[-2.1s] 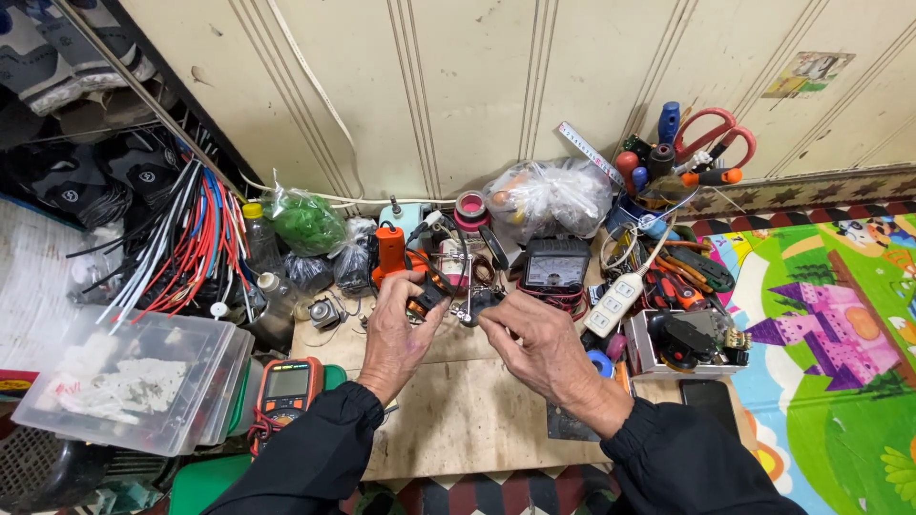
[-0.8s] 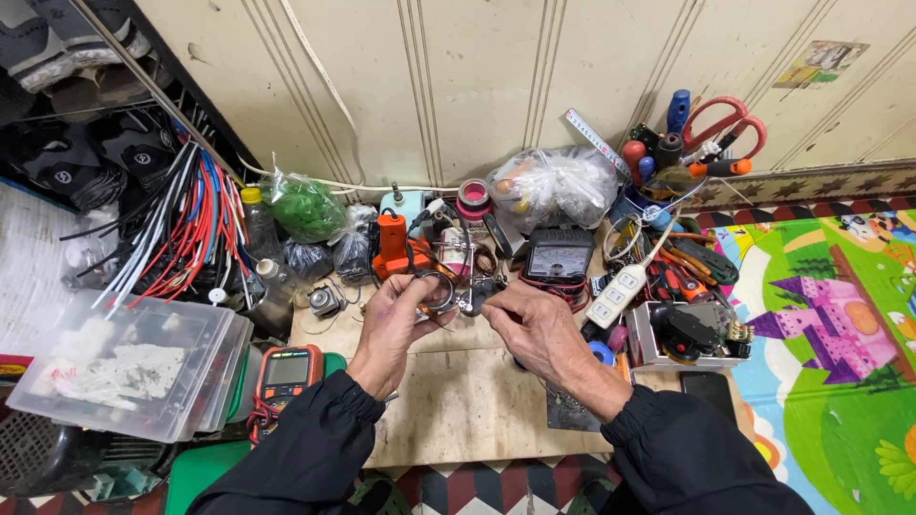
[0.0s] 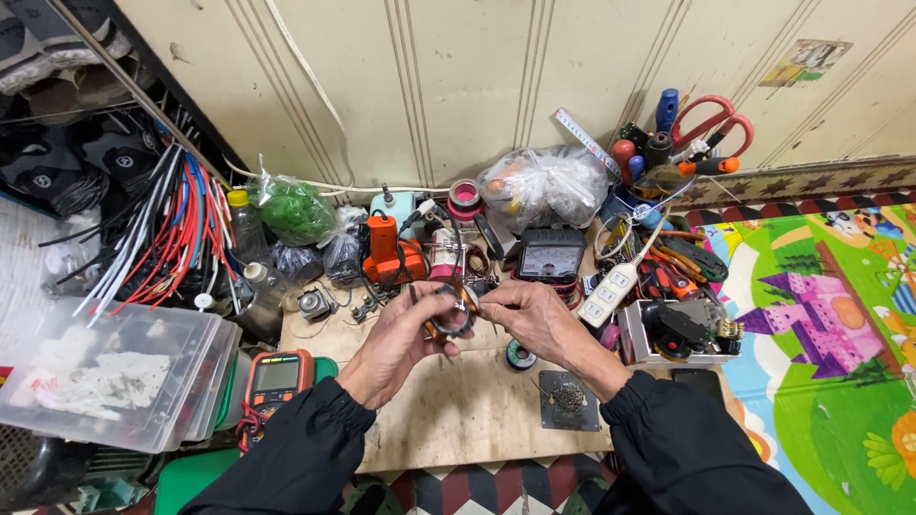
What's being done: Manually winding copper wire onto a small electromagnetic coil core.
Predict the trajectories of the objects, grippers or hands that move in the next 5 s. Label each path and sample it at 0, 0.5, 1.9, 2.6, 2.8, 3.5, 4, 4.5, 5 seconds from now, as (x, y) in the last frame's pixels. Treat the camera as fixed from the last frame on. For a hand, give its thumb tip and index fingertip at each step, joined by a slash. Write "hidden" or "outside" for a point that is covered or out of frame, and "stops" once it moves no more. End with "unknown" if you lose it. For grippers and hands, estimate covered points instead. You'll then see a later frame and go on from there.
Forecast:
black coil core with copper windings: (451, 313) (465, 355) (436, 326) (437, 321) (441, 323) (431, 315) (420, 303) stops
thin copper wire: (478, 302) (477, 306) (468, 343) (470, 311) (472, 307) (468, 327) (466, 334) stops
left hand: (454, 295)/(454, 293) (472, 353)/(473, 340) (438, 321)/(433, 311) (444, 335)/(438, 307) (444, 342)/(433, 317) (438, 330)/(424, 311) (436, 317)/(412, 298) (427, 303)/(410, 300) (428, 292)/(411, 293)
right hand: (485, 310)/(473, 315) (488, 309)/(477, 312) (477, 346)/(469, 353) (480, 314)/(468, 318) (484, 309)/(469, 313) (482, 332)/(464, 334) (479, 337)/(465, 342) (477, 338)/(464, 347) (474, 339)/(470, 352)

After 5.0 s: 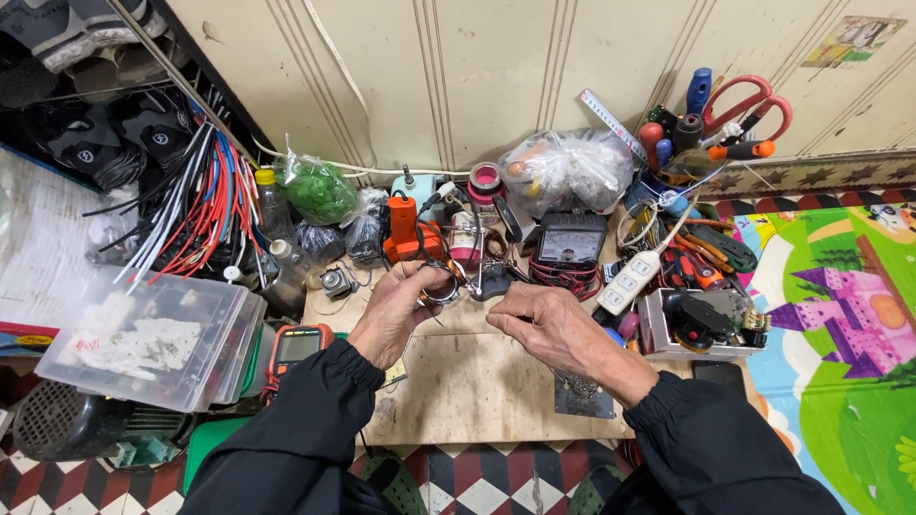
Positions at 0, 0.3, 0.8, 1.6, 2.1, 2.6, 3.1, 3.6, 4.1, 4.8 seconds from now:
black coil core with copper windings: (439, 282) (442, 283) (459, 287) (481, 336) (469, 323) (455, 300) (446, 288) (446, 284) (433, 281) (424, 292)
thin copper wire: (484, 318) (484, 315) (491, 305) (502, 299) (499, 304) (489, 328) (488, 330) (486, 339) (490, 348) (495, 345)
left hand: (451, 270)/(434, 271) (452, 269)/(441, 269) (463, 270)/(460, 275) (490, 333)/(486, 321) (478, 331)/(471, 315) (460, 300)/(451, 294) (455, 300)/(442, 282) (451, 300)/(441, 287) (448, 294)/(430, 286) (434, 291)/(421, 288)
right hand: (495, 317)/(490, 330) (494, 314)/(491, 328) (501, 309)/(499, 323) (513, 300)/(501, 304) (514, 305)/(497, 307) (501, 330)/(491, 338) (506, 329)/(490, 337) (504, 339)/(488, 347) (504, 349)/(507, 364) (509, 348)/(506, 366)

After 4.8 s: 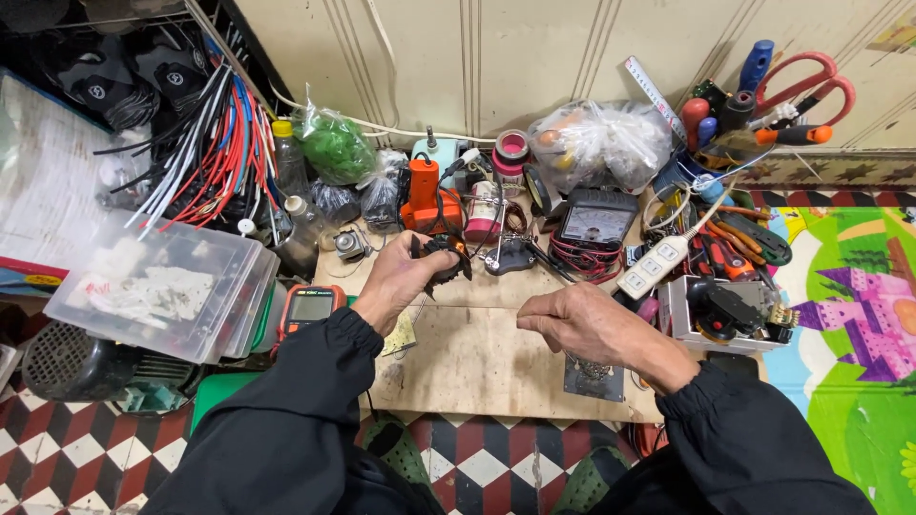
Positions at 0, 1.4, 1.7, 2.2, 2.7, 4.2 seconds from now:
black coil core with copper windings: (442, 259) (502, 339) (502, 337) (498, 324) (487, 300) (470, 358)
thin copper wire: (512, 319) (529, 297) (529, 300) (526, 310) (517, 319) (498, 367)
left hand: (453, 259)/(438, 255) (511, 347)/(517, 323) (507, 349)/(517, 321) (492, 340)/(499, 310) (488, 316)/(490, 289) (469, 337)/(471, 349)
right hand: (527, 323)/(522, 341) (540, 297)/(523, 300) (540, 299)/(527, 310) (537, 308)/(546, 328) (528, 320)/(543, 336) (512, 370)/(510, 380)

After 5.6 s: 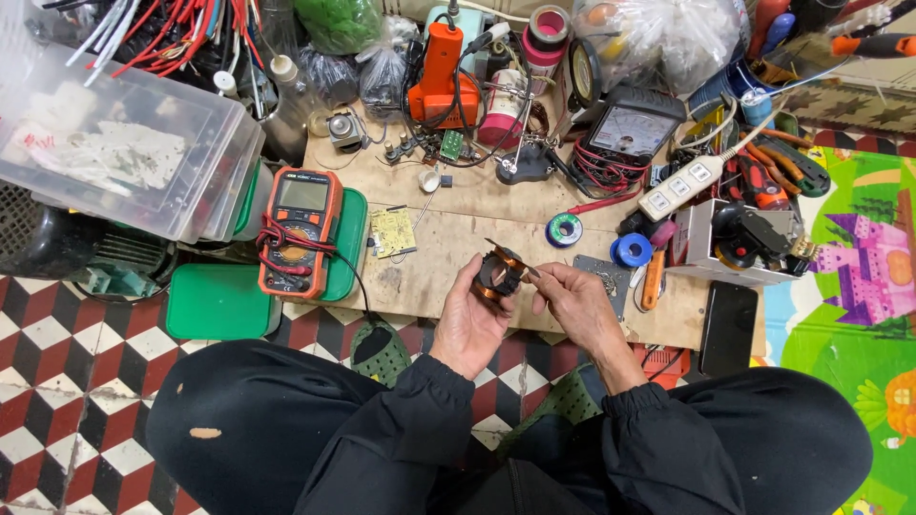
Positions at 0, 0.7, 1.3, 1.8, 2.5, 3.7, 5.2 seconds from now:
black coil core with copper windings: (499, 273) (516, 303) (520, 302) (498, 290) (484, 279) (499, 303) (496, 279)
thin copper wire: (530, 276) (533, 266) (539, 258) (526, 280) (518, 298) (524, 273) (546, 277)
left hand: (478, 251)/(495, 264) (521, 276)/(518, 290) (541, 320)/(530, 294) (517, 287)/(505, 273) (486, 266)/(479, 265) (517, 313)/(507, 289) (502, 292)/(487, 248)
right hand: (536, 274)/(525, 282) (539, 264)/(537, 283) (546, 254)/(547, 276) (531, 280)/(535, 305) (524, 300)/(527, 319) (533, 270)/(537, 287) (554, 281)/(555, 298)

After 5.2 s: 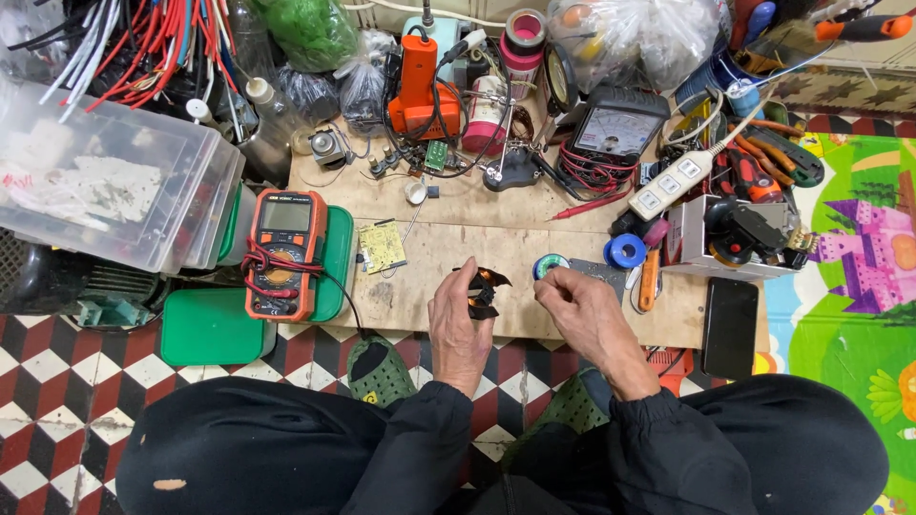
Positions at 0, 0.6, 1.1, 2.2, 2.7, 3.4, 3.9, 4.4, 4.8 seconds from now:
black coil core with copper windings: (482, 292) (470, 287) (472, 291) (497, 322) (495, 324) (485, 313) (481, 309) (480, 308) (473, 306)
thin copper wire: (532, 288) (511, 308) (514, 305) (506, 281) (510, 279) (515, 288) (514, 311) (508, 322) (505, 325)
left hand: (490, 304)/(471, 262) (484, 291)/(457, 267) (476, 287)/(469, 278) (498, 308)/(498, 306) (502, 321)/(497, 317) (495, 317)/(486, 307) (485, 303)/(480, 301) (480, 292)/(479, 294) (475, 284)/(466, 294)
right hand: (540, 291)/(543, 308) (515, 310)/(522, 325) (518, 307)/(522, 321) (513, 280)/(511, 291) (516, 276)/(521, 290) (523, 281)/(524, 301) (521, 311)/(530, 324) (512, 319)/(522, 336) (509, 324)/(520, 341)

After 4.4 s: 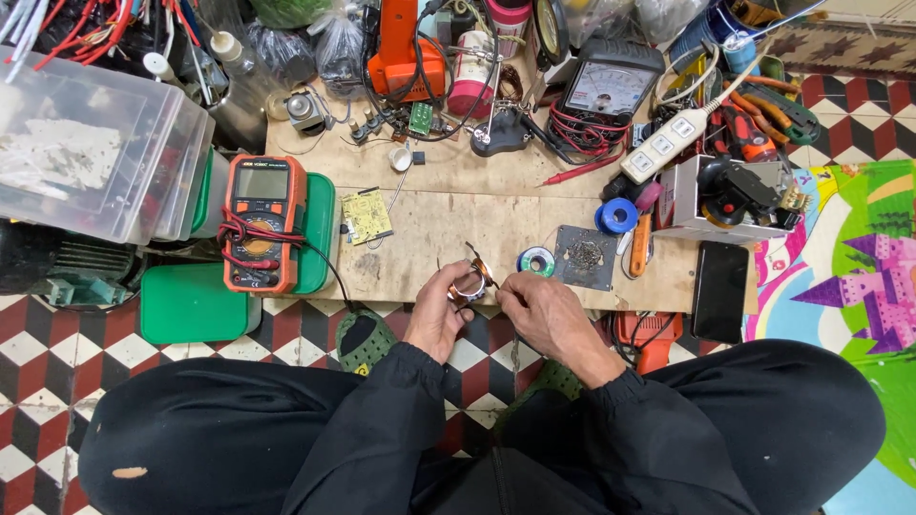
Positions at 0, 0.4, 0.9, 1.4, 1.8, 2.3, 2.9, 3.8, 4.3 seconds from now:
black coil core with copper windings: (468, 280) (461, 278) (460, 277) (486, 300) (482, 287) (469, 275) (476, 281) (460, 271) (462, 275)
thin copper wire: (497, 293) (494, 296) (490, 281) (490, 251) (494, 250) (496, 262) (507, 247) (502, 282) (500, 286)
left hand: (468, 264)/(467, 266) (462, 256)/(454, 267) (455, 251)/(457, 267) (494, 282)/(487, 284) (511, 301)/(492, 273) (492, 284)/(472, 262) (489, 289)/(477, 263) (483, 269)/(459, 253) (490, 271)/(465, 261)
right hand: (500, 291)/(510, 308) (497, 296)/(509, 312) (496, 284)/(496, 299) (496, 247)/(505, 267) (502, 248)/(513, 268) (501, 263)/(512, 283) (516, 243)/(518, 269) (506, 284)/(516, 303) (505, 288)/(513, 307)

